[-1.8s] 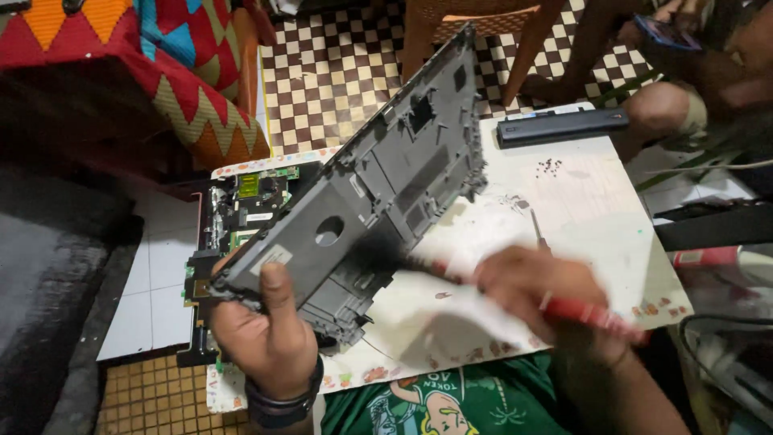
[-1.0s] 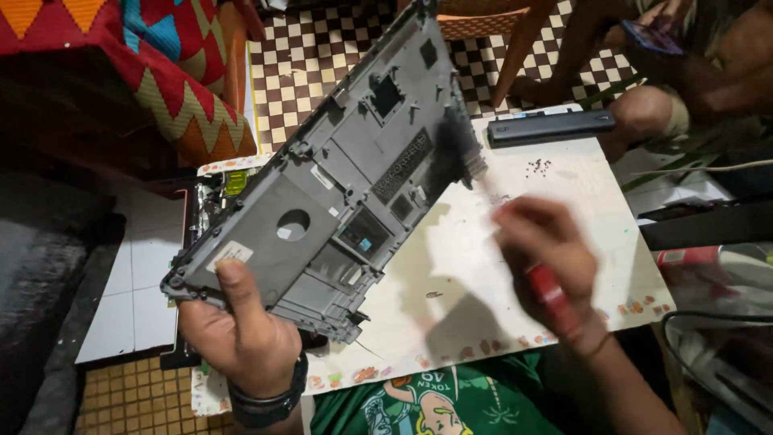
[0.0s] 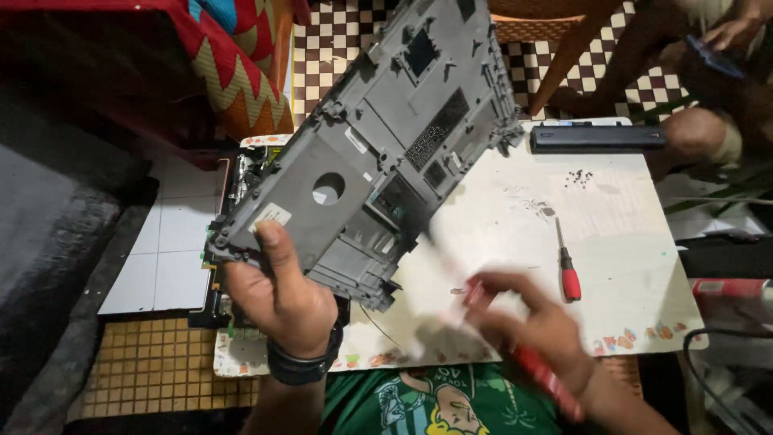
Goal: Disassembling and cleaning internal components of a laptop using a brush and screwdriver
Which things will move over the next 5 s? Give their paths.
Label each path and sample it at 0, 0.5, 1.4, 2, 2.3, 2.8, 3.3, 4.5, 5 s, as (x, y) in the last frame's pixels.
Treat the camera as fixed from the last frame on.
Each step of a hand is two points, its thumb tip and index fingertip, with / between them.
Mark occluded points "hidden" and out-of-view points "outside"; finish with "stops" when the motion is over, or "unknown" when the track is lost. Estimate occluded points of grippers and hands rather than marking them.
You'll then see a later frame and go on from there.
gray laptop bottom casing: (377, 151) (385, 149) (392, 138) (377, 126) (392, 129) (408, 137) (405, 136) (405, 141) (411, 143)
red-handled paintbrush: (489, 308) (473, 346) (501, 335) (494, 330) (480, 332) (477, 344) (515, 355) (500, 309) (539, 289)
left hand: (266, 231)/(269, 222) (275, 228)/(271, 212) (281, 214)/(278, 195) (269, 203)/(282, 209) (275, 202)/(289, 202) (290, 204)/(289, 187) (284, 203)/(271, 175) (296, 214)/(287, 184) (304, 219)/(304, 203)
right hand: (472, 315)/(478, 279) (487, 386)/(461, 365) (487, 351)/(471, 330) (510, 346)/(467, 317) (482, 359)/(457, 339) (478, 374)/(455, 360) (522, 374)/(499, 384) (489, 326)/(478, 318) (575, 298)/(537, 294)

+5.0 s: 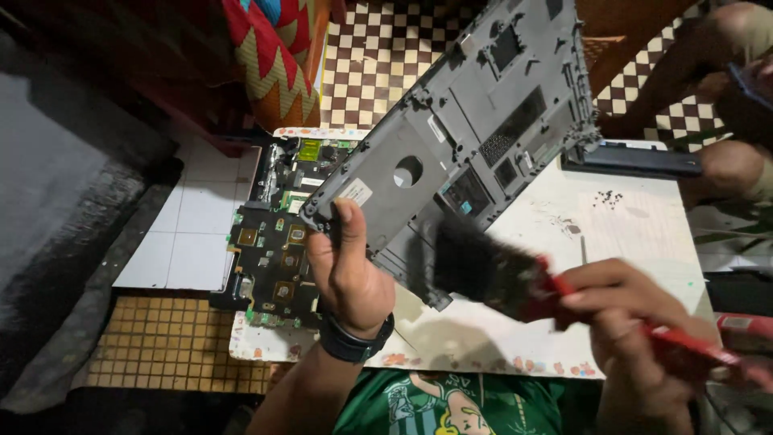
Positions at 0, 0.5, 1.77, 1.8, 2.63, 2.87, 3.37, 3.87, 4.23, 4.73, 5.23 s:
gray laptop bottom casing: (457, 145) (445, 142) (350, 143) (347, 142) (317, 143) (334, 147) (371, 158) (389, 164) (436, 177) (444, 182) (434, 178)
red-handled paintbrush: (574, 302) (547, 308) (624, 280) (622, 282) (542, 305) (540, 311) (575, 288) (574, 296) (559, 322) (636, 295) (669, 312)
left hand: (344, 210)/(343, 194) (325, 216)/(322, 206) (309, 194)/(333, 206) (303, 194)/(333, 222) (283, 207)/(311, 216) (296, 208)/(325, 220) (341, 218)/(354, 231) (365, 219)/(380, 244) (396, 227)/(390, 268) (402, 230)/(382, 279) (388, 231)/(372, 274)
right hand: (613, 314)/(570, 307) (532, 268)/(539, 300) (731, 292)/(642, 237) (733, 291)/(636, 243) (596, 290)/(561, 312) (602, 287)/(567, 300) (633, 310)/(593, 303) (605, 303)/(581, 284) (516, 296)/(530, 275) (635, 259)/(636, 240) (688, 323)/(704, 302)

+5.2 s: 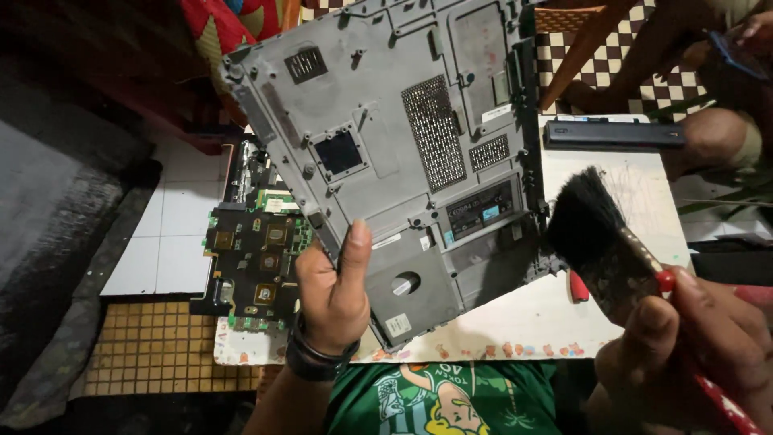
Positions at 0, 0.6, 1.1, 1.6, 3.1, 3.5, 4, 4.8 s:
gray laptop bottom casing: (405, 169) (407, 173) (393, 170) (386, 165) (438, 183) (460, 190) (504, 212) (487, 205)
red-handled paintbrush: (652, 296) (546, 309) (517, 392) (533, 354) (613, 278) (587, 285) (555, 266) (699, 154)
left hand: (359, 229)/(347, 275) (365, 230)/(344, 281) (353, 224)/(341, 271) (345, 222)/(341, 270) (389, 240)/(364, 287) (412, 244)/(405, 266) (440, 262)/(431, 281) (429, 247)/(402, 284)
right hand: (672, 307)/(688, 284) (506, 356)/(518, 302) (530, 413)/(497, 377) (525, 379)/(499, 321) (579, 248)/(568, 231) (552, 265)/(547, 232) (515, 278)/(511, 222) (671, 120)/(670, 92)

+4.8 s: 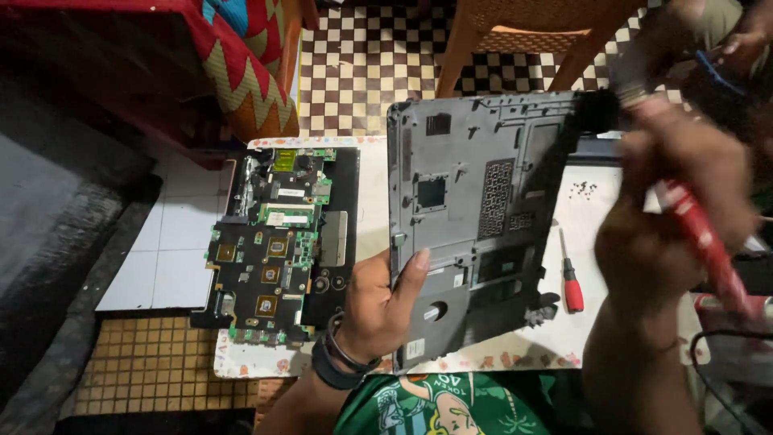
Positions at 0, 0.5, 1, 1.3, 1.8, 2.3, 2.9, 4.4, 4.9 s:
gray laptop bottom casing: (477, 217) (432, 197) (450, 212) (451, 213) (452, 211) (398, 183) (320, 167) (351, 177) (390, 181)
red-handled paintbrush: (664, 169) (593, 280) (638, 211) (656, 184) (627, 208) (574, 274) (546, 346) (614, 280) (611, 274)
left hand: (423, 258)/(397, 294) (388, 246)/(373, 286) (398, 256)/(369, 296) (400, 260)/(371, 300) (404, 257)/(376, 295) (356, 233)/(343, 279) (284, 217)/(302, 252) (311, 235)/(294, 287) (345, 239)/(335, 279)
right hand: (638, 139)/(637, 114) (642, 294)/(547, 233) (603, 190)/(585, 170) (658, 204)/(613, 160) (624, 215)/(607, 182) (537, 288)/(520, 274) (536, 351)/(512, 339) (599, 299)/(591, 275) (614, 309)/(593, 270)

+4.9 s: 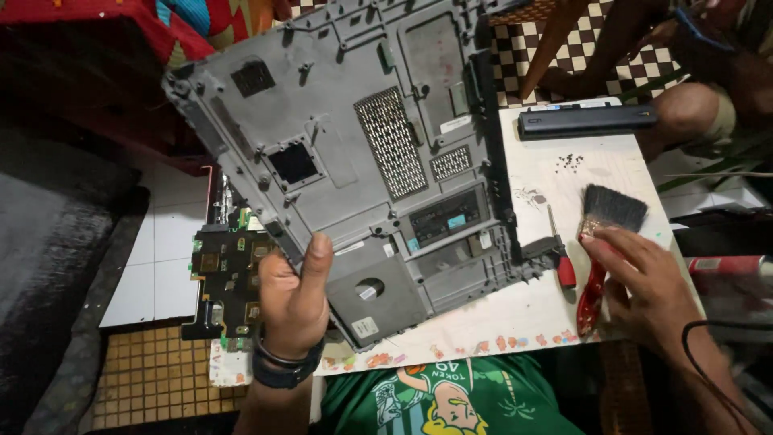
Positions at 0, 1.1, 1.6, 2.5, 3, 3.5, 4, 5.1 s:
gray laptop bottom casing: (362, 175) (432, 237) (450, 248) (448, 250) (453, 246) (456, 244) (461, 241) (459, 236)
red-handled screwdriver: (560, 250) (560, 250) (560, 250) (560, 250) (584, 243) (570, 236) (506, 241) (392, 216)
left hand: (321, 240)/(316, 281) (282, 230)/(309, 190) (360, 273)/(343, 229) (409, 321)/(373, 263) (406, 315)/(375, 262) (418, 316)/(383, 268) (419, 313)/(385, 268) (396, 240)/(405, 234)
right hand: (609, 282)/(585, 245) (563, 276)/(538, 253) (563, 276)/(533, 252) (571, 275)/(530, 248) (581, 264)/(577, 229) (590, 251)/(572, 237) (524, 252)/(521, 234) (420, 251)/(430, 249)

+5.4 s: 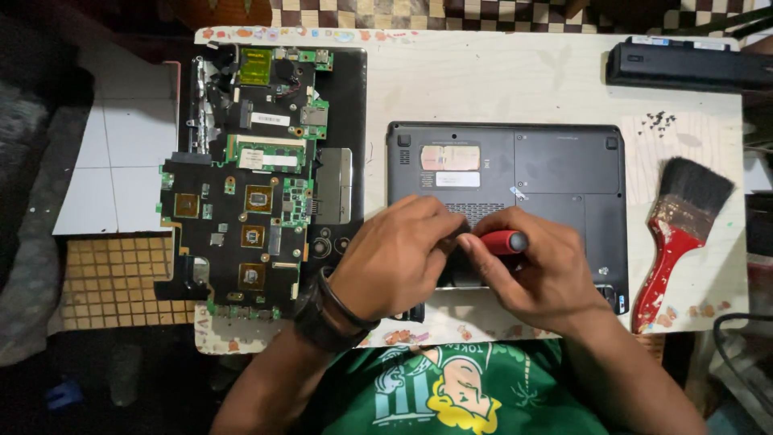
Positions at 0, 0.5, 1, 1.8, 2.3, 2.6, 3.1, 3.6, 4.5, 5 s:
red-handled screwdriver: (493, 243) (486, 259) (500, 254) (502, 264) (496, 257) (502, 255) (497, 253) (496, 254) (504, 281) (500, 293)
left hand: (442, 246)/(457, 235) (435, 268)/(448, 253) (458, 253)/(463, 247) (470, 255)/(464, 252) (462, 254)/(462, 235) (455, 244)/(456, 255) (451, 250)/(454, 255) (447, 248)/(450, 252) (450, 260)/(457, 254) (454, 255)/(461, 254)
right hand: (466, 247)/(476, 239) (458, 263)/(464, 253) (470, 249)/(514, 250) (482, 261)/(495, 248) (469, 239)/(528, 277) (478, 233)/(531, 271) (472, 235)/(527, 269) (470, 240)/(518, 259) (490, 280)/(487, 256) (494, 288)/(483, 250)

